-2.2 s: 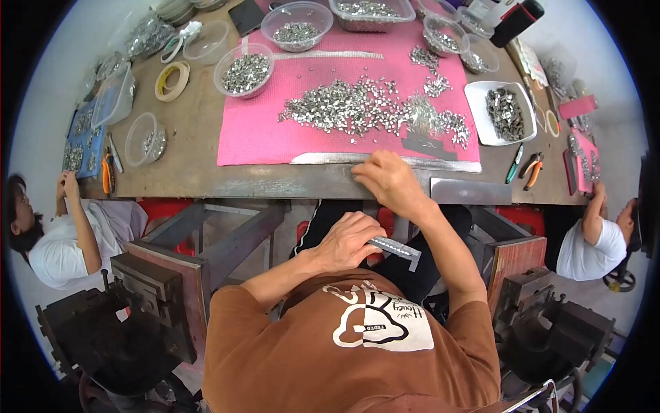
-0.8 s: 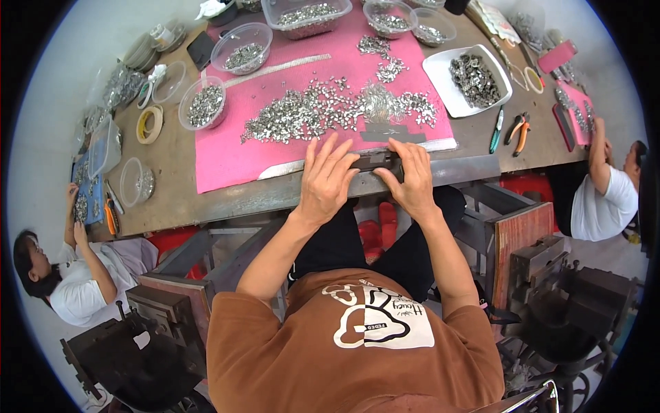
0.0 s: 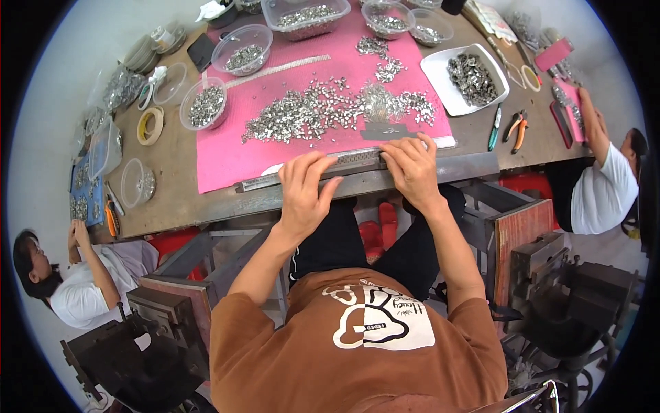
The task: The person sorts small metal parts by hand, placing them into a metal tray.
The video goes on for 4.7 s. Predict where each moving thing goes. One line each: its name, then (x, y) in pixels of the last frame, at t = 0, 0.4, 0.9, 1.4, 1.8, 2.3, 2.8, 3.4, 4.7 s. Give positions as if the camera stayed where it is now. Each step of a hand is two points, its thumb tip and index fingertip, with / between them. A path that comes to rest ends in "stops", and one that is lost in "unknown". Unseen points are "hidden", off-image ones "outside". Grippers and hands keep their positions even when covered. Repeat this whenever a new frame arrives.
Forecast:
long slotted metal tray: (349, 163) (348, 163) (356, 161) (373, 163) (373, 163) (373, 163) (373, 163) (373, 163) (360, 160)
flat grey metal plate: (388, 131) (388, 131) (387, 129) (401, 134) (411, 137) (412, 139) (411, 139) (394, 134) (385, 134)
left hand: (338, 180)/(332, 159) (341, 174)/(327, 143) (341, 174)/(326, 142) (401, 129)/(419, 111) (396, 144)/(410, 127) (405, 130)/(407, 125) (407, 127)/(407, 121) (375, 128)/(375, 126) (344, 152)/(347, 147)
right hand: (384, 158)/(386, 146) (385, 152)/(382, 147) (412, 121)/(410, 112) (423, 134)/(419, 119) (425, 153)/(419, 139) (423, 143)/(422, 137) (421, 143)/(423, 137) (417, 144)/(419, 140) (380, 153)/(385, 150)

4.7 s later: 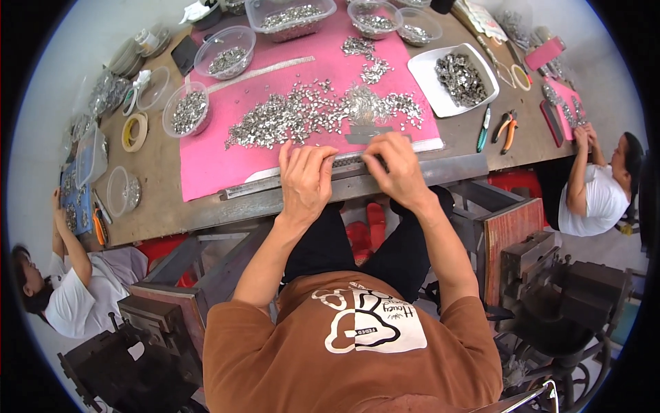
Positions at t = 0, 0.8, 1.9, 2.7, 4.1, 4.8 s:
long slotted metal tray: (345, 165) (355, 166) (325, 172) (325, 172) (309, 176) (297, 180)
left hand: (330, 157)/(332, 152) (354, 163)/(343, 150) (270, 150)/(265, 149) (273, 149)/(270, 147) (300, 169)/(298, 164) (287, 148)/(287, 142)
right hand: (367, 157)/(372, 154) (404, 75)/(403, 71) (385, 127)/(385, 126) (354, 150)/(349, 145) (332, 162)/(330, 157) (319, 156)/(315, 151)

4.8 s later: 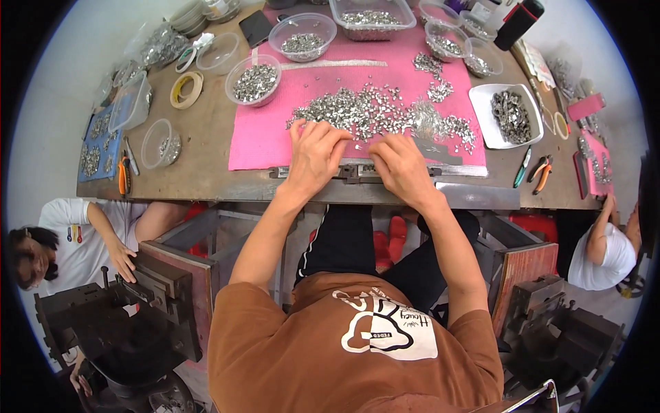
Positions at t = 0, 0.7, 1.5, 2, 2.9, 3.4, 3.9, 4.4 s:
left hand: (344, 142)/(347, 137) (346, 138)/(348, 134) (345, 144)/(344, 141) (365, 169)/(365, 164) (338, 135)/(341, 130) (338, 146)/(336, 141) stops
right hand: (374, 157)/(372, 152) (362, 143)/(363, 139) (365, 142)/(365, 139) (376, 146)/(377, 143) (361, 142)/(358, 137) (372, 145)/(375, 144) (388, 173)/(392, 171) (349, 136)/(349, 132)

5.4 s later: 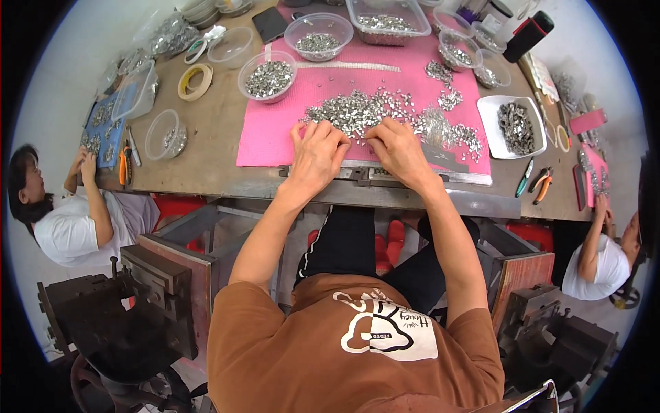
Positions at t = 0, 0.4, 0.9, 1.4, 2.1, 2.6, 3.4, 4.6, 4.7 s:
long slotted metal tray: (375, 176) (375, 176) (375, 176) (375, 176) (375, 176) (375, 176) (375, 176) (400, 183) (400, 185)
left hand: (346, 145)/(344, 143) (347, 145)/(345, 142) (388, 173)/(388, 170) (392, 174)/(392, 169) (353, 142)/(354, 137) (352, 144)/(351, 140) (392, 171)/(391, 167) (364, 190)/(355, 175) (363, 192)/(355, 179)
right hand: (369, 141)/(369, 138) (365, 143)/(367, 140) (408, 173)/(412, 169) (406, 176)/(411, 172) (401, 168)/(400, 159) (371, 135)/(376, 133) (415, 169)/(417, 164) (423, 196)/(436, 182) (423, 198)/(436, 186)

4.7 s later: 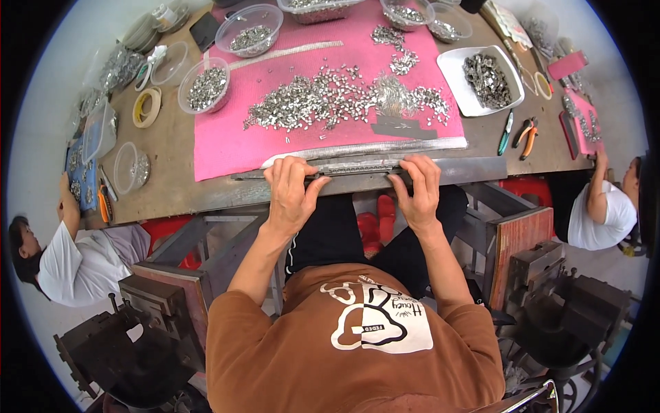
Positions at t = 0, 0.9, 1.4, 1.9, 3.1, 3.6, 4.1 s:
long slotted metal tray: (355, 168) (345, 158) stops
left hand: (326, 179)/(313, 168) (344, 161)/(344, 135) (340, 133)/(339, 107) (323, 140)/(326, 132) (334, 129)/(330, 125) (332, 133)/(327, 128) (329, 154)/(326, 149)
right hand: (392, 173)/(402, 159) (374, 130)/(372, 113) (367, 151)/(355, 137) (369, 127)/(365, 119) (350, 128)/(350, 125) (347, 129)/(344, 124) (354, 134)/(357, 130)

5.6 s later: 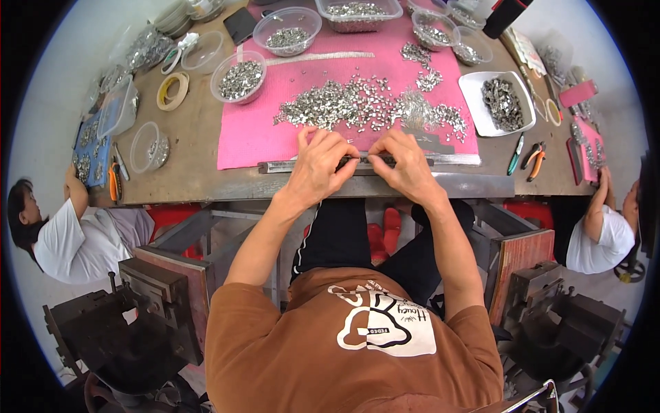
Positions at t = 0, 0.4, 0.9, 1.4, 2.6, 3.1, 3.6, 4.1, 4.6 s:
left hand: (353, 161)/(353, 156) (353, 159)/(354, 153) (362, 130)/(360, 126) (358, 131)/(356, 127) (362, 133)/(359, 129) (368, 163)/(368, 158) (374, 160)/(371, 150) (366, 149)/(375, 133) (366, 137)/(367, 134)
right hand: (372, 158)/(378, 154) (379, 154)/(381, 148) (388, 136)/(391, 132) (398, 135)/(398, 130) (387, 140)/(391, 139) (384, 163)/(386, 157) (395, 138)/(398, 132) (395, 134)/(396, 130) (392, 154)/(393, 149)

